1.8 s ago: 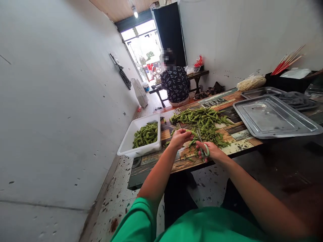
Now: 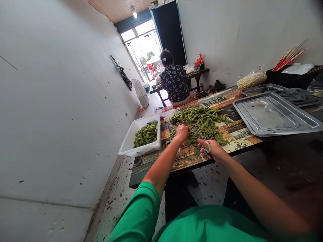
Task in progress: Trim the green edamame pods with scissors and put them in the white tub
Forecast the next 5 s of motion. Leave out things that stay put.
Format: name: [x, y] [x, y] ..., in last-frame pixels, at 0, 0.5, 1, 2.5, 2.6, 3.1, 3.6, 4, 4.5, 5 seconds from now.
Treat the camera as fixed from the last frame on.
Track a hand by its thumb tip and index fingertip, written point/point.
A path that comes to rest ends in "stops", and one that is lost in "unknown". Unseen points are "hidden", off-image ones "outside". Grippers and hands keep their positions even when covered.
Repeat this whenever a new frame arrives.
left hand: [190, 133]/[190, 132] [194, 132]/[192, 136] [194, 136]/[192, 140] [161, 126]/[159, 119] [177, 130]/[179, 127] [191, 132]/[191, 135] [195, 136]/[192, 140] [191, 129]/[188, 131] [196, 134]/[193, 135] [160, 126]/[158, 123]
right hand: [197, 139]/[200, 146] [194, 143]/[198, 149] [191, 143]/[195, 149] [203, 138]/[205, 145] [203, 138]/[204, 145] [196, 143]/[199, 149] [193, 146]/[201, 151] [195, 142]/[198, 148] [194, 143]/[197, 149] [201, 139]/[204, 146]

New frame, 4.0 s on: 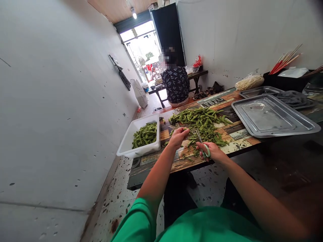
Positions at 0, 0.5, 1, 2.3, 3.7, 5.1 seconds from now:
green edamame pod: [189, 130] [194, 136] hidden hidden hidden hidden
left hand: [191, 130]/[188, 131] [196, 135]/[193, 135] [160, 127]/[158, 123] [196, 143]/[197, 141] [193, 142]/[191, 142] [155, 129]/[151, 121]
right hand: [195, 143]/[198, 149] [194, 144]/[197, 149] [201, 139]/[204, 146] [198, 147]/[202, 153] [192, 151]/[201, 156] [196, 142]/[200, 148]

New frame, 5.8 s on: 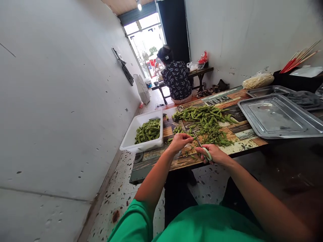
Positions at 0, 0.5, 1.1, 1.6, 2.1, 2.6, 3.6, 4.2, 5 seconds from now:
scissors with green and white handles: [201, 147] [205, 144] [203, 145] [208, 144] [208, 144] [207, 144] [199, 141] [199, 139] [208, 138]
left hand: [194, 139]/[193, 141] [194, 133]/[192, 135] [199, 138]/[196, 139] [151, 121]/[146, 114] [187, 135]/[187, 131] [193, 136]/[193, 135] [193, 131]/[192, 131] [191, 130]/[193, 131] [197, 141]/[196, 138]
right hand: [194, 149]/[199, 154] [197, 145]/[201, 148] [196, 146]/[199, 152] [201, 141]/[203, 149] [200, 142]/[203, 149] [201, 143]/[203, 149] [191, 141]/[199, 147] [192, 141]/[198, 145] [201, 137]/[206, 143]

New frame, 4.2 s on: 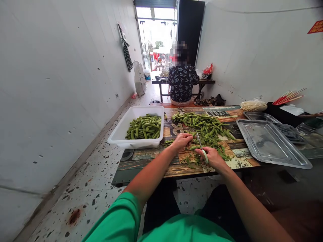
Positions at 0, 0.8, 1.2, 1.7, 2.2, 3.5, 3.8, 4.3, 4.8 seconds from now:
scissors with green and white handles: [202, 149] [212, 150] [210, 153] [204, 152] [206, 150] [211, 152] [212, 153] [207, 154] [209, 155]
left hand: [194, 138]/[196, 139] [197, 150]/[196, 146] [189, 144]/[189, 142] [197, 141]/[193, 144] [198, 142]/[194, 143] [172, 120]/[172, 116] [192, 138]/[192, 140] [200, 143]/[198, 143] [201, 145]/[198, 144]
right hand: [195, 150]/[198, 155] [205, 148]/[207, 154] [204, 151]/[204, 157] [198, 150]/[200, 157] [199, 148]/[202, 155] [206, 150]/[205, 156] [207, 151]/[206, 157] [200, 155]/[203, 159] [203, 157]/[207, 162]

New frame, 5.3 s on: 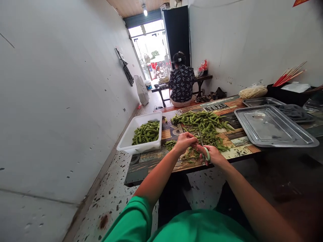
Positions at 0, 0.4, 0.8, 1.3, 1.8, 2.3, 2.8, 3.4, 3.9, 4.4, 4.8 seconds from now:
scissors with green and white handles: [203, 147] [203, 148] [206, 147] [205, 147] [204, 148] [203, 145] [201, 147] [201, 143] [200, 141] [202, 142] [212, 141]
green edamame pod: hidden hidden hidden hidden [191, 132] [195, 136] [194, 137] [194, 133] [194, 134] [185, 129] hidden
left hand: [198, 139]/[194, 138] [196, 140]/[193, 139] [164, 123]/[164, 116] [185, 130]/[188, 127] [192, 135]/[191, 130] [195, 137]/[195, 137] [195, 139]/[194, 138] [192, 131]/[188, 132] [194, 132]/[190, 133] [188, 130]/[186, 130] [169, 126]/[168, 121]
right hand: [195, 147]/[199, 152] [195, 148]/[200, 153] [200, 146]/[202, 152] [199, 146]/[202, 152] [197, 146]/[201, 153] [195, 146]/[200, 151] [195, 148]/[201, 153] [193, 143]/[198, 148] [192, 139]/[196, 146] [194, 142]/[198, 148] [208, 143]/[215, 144]

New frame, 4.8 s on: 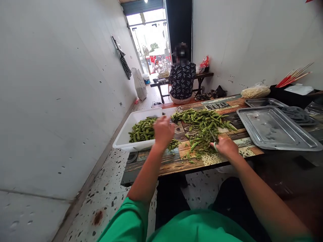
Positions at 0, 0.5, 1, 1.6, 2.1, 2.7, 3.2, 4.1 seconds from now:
scissors with green and white handles: [215, 141] [225, 131] [217, 133] [206, 134] [206, 136] [202, 139] [210, 139] [218, 141]
green edamame pod: hidden hidden [201, 122] [195, 124] [199, 131] [195, 130] [167, 116] hidden
left hand: [171, 124]/[169, 118] [196, 132]/[197, 132] [203, 124]/[203, 125] [195, 127]/[195, 127] [198, 132]/[198, 131] [195, 127]/[191, 129] [171, 118]/[168, 118] [205, 127]/[204, 124]
right hand: [209, 143]/[216, 144] [216, 128]/[216, 134] unknown

